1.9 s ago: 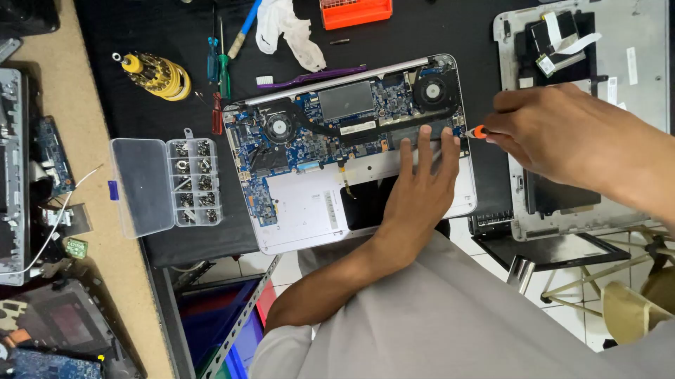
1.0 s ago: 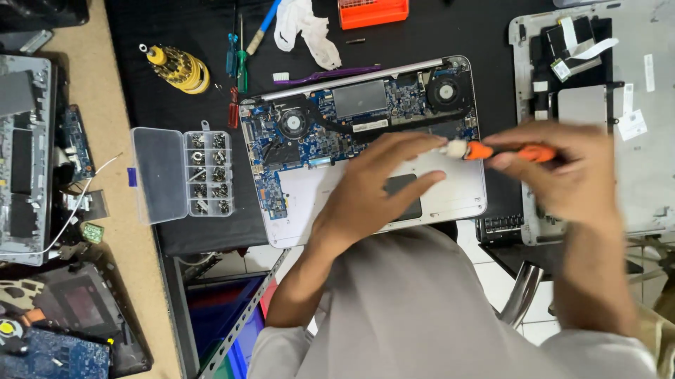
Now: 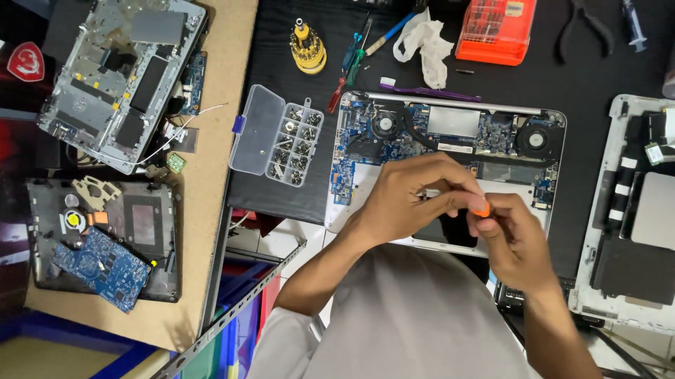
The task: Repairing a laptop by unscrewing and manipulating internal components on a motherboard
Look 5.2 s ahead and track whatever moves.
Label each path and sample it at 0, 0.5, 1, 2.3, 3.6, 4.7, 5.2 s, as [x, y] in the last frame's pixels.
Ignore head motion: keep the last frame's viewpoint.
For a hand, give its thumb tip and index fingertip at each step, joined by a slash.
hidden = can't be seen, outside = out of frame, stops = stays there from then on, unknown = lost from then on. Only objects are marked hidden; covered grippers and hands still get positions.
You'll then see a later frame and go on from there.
orange and black screwdriver: [481, 210] [464, 206] [462, 208] [497, 216] [512, 79] [557, 30] [549, 20]
yellow screwdriver bit holder: [307, 48] [307, 48] [307, 48] [307, 48] [313, 40] [450, 66] [449, 48]
small metal screwdriver bit: [475, 188] [452, 189] [448, 197] hidden [455, 96] [498, 42] [493, 32]
left hand: [481, 200]/[482, 194] [443, 166]/[444, 165] [456, 193]/[455, 189] [431, 171]/[434, 170] [326, 57]/[299, 39] [451, 95]/[485, 41] [443, 79]/[478, 27]
right hand: [481, 218]/[473, 207] [468, 220]/[455, 210] [469, 222]/[457, 208] [496, 227]/[490, 223] [466, 92]/[474, 89] [510, 35]/[515, 28] [503, 24]/[506, 19]

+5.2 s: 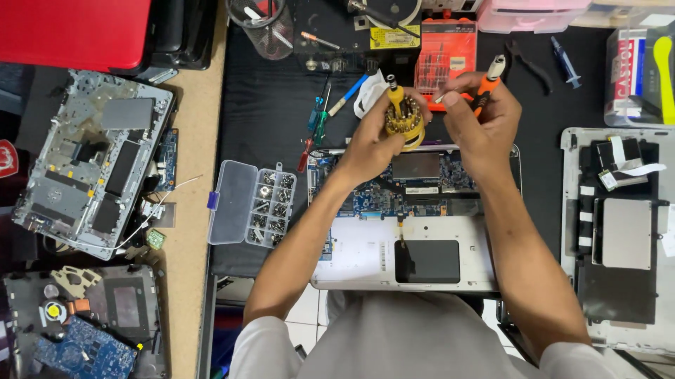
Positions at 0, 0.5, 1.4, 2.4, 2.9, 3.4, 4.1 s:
orange and black screwdriver: [487, 86] [473, 95] [471, 104] [461, 124] [466, 117] [472, 94] [480, 102]
yellow screwdriver bit holder: [403, 116] [394, 123] [399, 120] [387, 123] [378, 131] [395, 110] [394, 111]
small metal screwdriver bit: [440, 99] [428, 109] [426, 113] [412, 127] [415, 123] [429, 103] [435, 110]
left hand: [402, 143]/[424, 100] [420, 135]/[399, 107] [419, 146]/[397, 100] [378, 135]/[391, 96] [364, 124]/[387, 109] [422, 135]/[385, 78] [425, 138]/[402, 96]
right hand: [447, 93]/[450, 86] [429, 102]/[433, 94] [430, 107]/[433, 97] [419, 126]/[419, 122] [421, 119]/[422, 117] [440, 97]/[437, 98] [445, 100]/[440, 102]

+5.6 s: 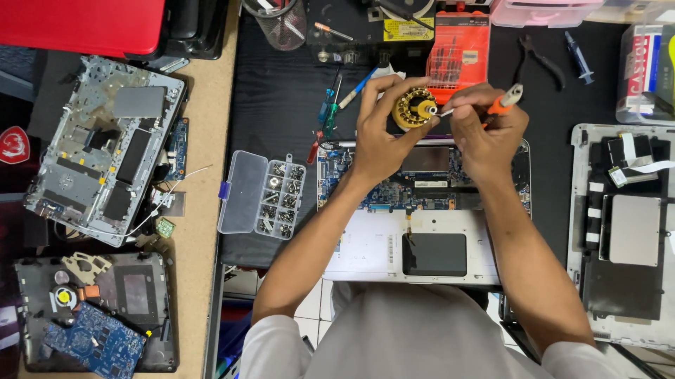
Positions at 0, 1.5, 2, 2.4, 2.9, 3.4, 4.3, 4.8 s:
orange and black screwdriver: [501, 104] [460, 133] [456, 137] [471, 127] [523, 101] [480, 103] [507, 126] [511, 198]
yellow screwdriver bit holder: [415, 108] [407, 106] [406, 105] [411, 107] [368, 87] [268, 96] [284, 110] [284, 110]
small metal screwdriver bit: [446, 113] [421, 108] hidden hidden hidden hidden hidden hidden
small metal screwdriver bit: hidden hidden hidden hidden [461, 96] [428, 104] [438, 135] [444, 165]
left hand: [435, 113]/[423, 78] [421, 112]/[406, 83] [423, 112]/[404, 85] [422, 114]/[412, 87] [398, 99]/[359, 63] [299, 108]/[261, 87] [303, 123]/[276, 88] [453, 207]/[471, 190]
right hand: [458, 105]/[456, 102] [422, 108]/[427, 106] [425, 108]/[423, 100] [426, 105]/[428, 102] [479, 91]/[478, 87] [438, 96]/[442, 98] [444, 127]/[453, 114] [448, 197]/[460, 178]

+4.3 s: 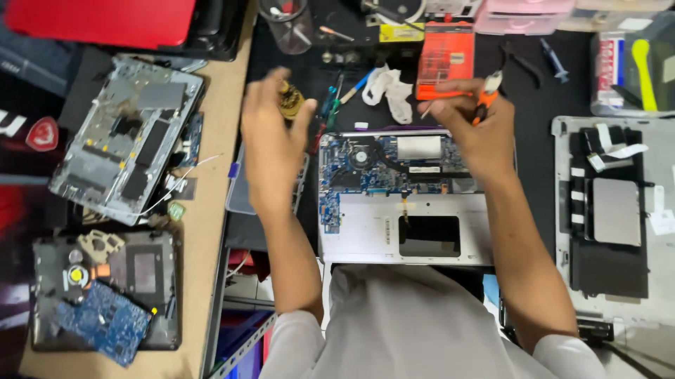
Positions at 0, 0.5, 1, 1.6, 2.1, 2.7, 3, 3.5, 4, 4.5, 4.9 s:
orange and black screwdriver: [485, 100] [493, 164] [466, 179] [458, 188] [464, 191] [469, 191] [480, 197] [611, 200] [579, 187] [555, 189] [546, 191]
small metal screwdriver bit: [426, 112] [431, 133] [437, 158] [449, 173] [455, 181] [453, 173] [452, 170] [545, 200] [524, 190] [518, 190] [515, 191]
left hand: [309, 101]/[286, 70] [441, 172]/[455, 153] [445, 167]/[446, 146] [453, 174]/[454, 157] [449, 177]/[454, 165] [466, 187]/[467, 180] [456, 173]/[461, 162] [517, 209]/[524, 190] [493, 227]/[506, 203] [480, 278]/[508, 205] [492, 231]/[510, 204]
right hand: [431, 103]/[439, 93] [437, 167]/[448, 150] [479, 179]/[437, 186] [475, 186]/[444, 196] [479, 191]/[458, 215] [473, 193]/[457, 188] [469, 209]/[476, 186] [612, 192]/[636, 198] [571, 180]/[596, 186] [547, 177]/[576, 188] [540, 188]/[567, 193]

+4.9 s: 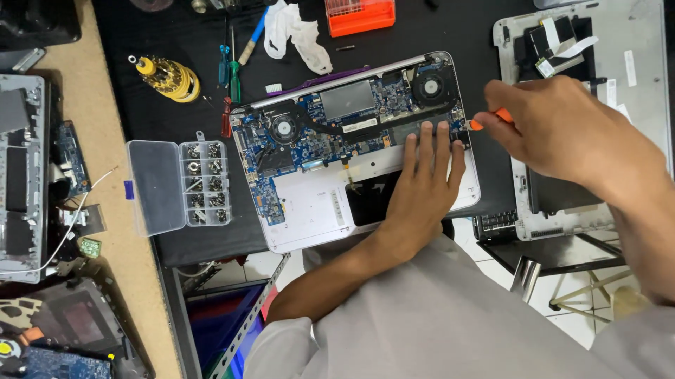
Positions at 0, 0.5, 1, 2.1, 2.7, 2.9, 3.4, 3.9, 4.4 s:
orange and black screwdriver: [494, 119] [492, 120] [486, 120] [493, 120] [491, 117] [482, 121] [479, 125] [481, 124] [491, 120]
left hand: [444, 175]/[458, 142] [438, 196]/[457, 143] [435, 216]/[457, 137] [471, 200]/[455, 130] [468, 188]/[457, 131] [468, 187]/[456, 130] [465, 183]/[456, 131] stops
right hand: [487, 117]/[517, 118] [481, 118]/[515, 116] [476, 110]/[521, 128] [486, 117]/[515, 128] [503, 125]/[489, 127] [474, 105]/[520, 125] [480, 115]/[522, 132] [490, 113]/[516, 130] [501, 124]/[488, 137]

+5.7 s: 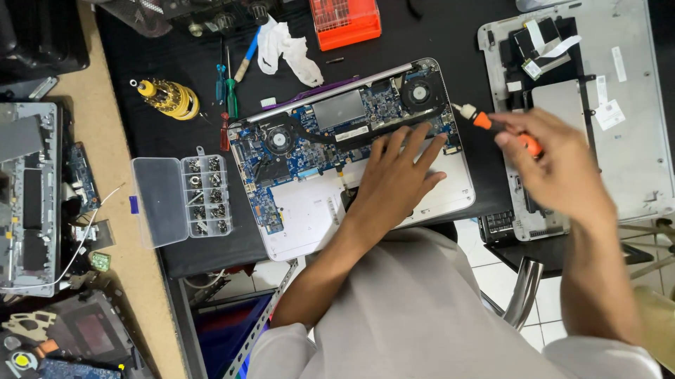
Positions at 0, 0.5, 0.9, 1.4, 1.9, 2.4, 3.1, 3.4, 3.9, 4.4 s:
orange and black screwdriver: [500, 128] [486, 145] [453, 174] [426, 178] [484, 138] [444, 176] [376, 197] [358, 218] [360, 225] [368, 220]
small metal screwdriver bit: [456, 106] [460, 110] [423, 138] [443, 122] [461, 108] [413, 130] [343, 156] [326, 183] [329, 192] [337, 186]
left hand: [442, 172]/[441, 136] [439, 172]/[437, 137] [426, 161]/[428, 150] [393, 159]/[407, 161] [404, 159]/[402, 160] [408, 157]/[411, 148] [251, 214]/[245, 204] [195, 242]/[195, 236] [194, 236]/[191, 228] [190, 226]/[190, 220]
right hand: [501, 139]/[490, 117] [494, 153]/[483, 138] [470, 171]/[436, 165] [445, 179]/[415, 169] [493, 152]/[487, 136] [455, 167]/[419, 168] [377, 187]/[360, 199] [358, 210]/[344, 220] [360, 217]/[345, 228] [369, 213]/[353, 223]

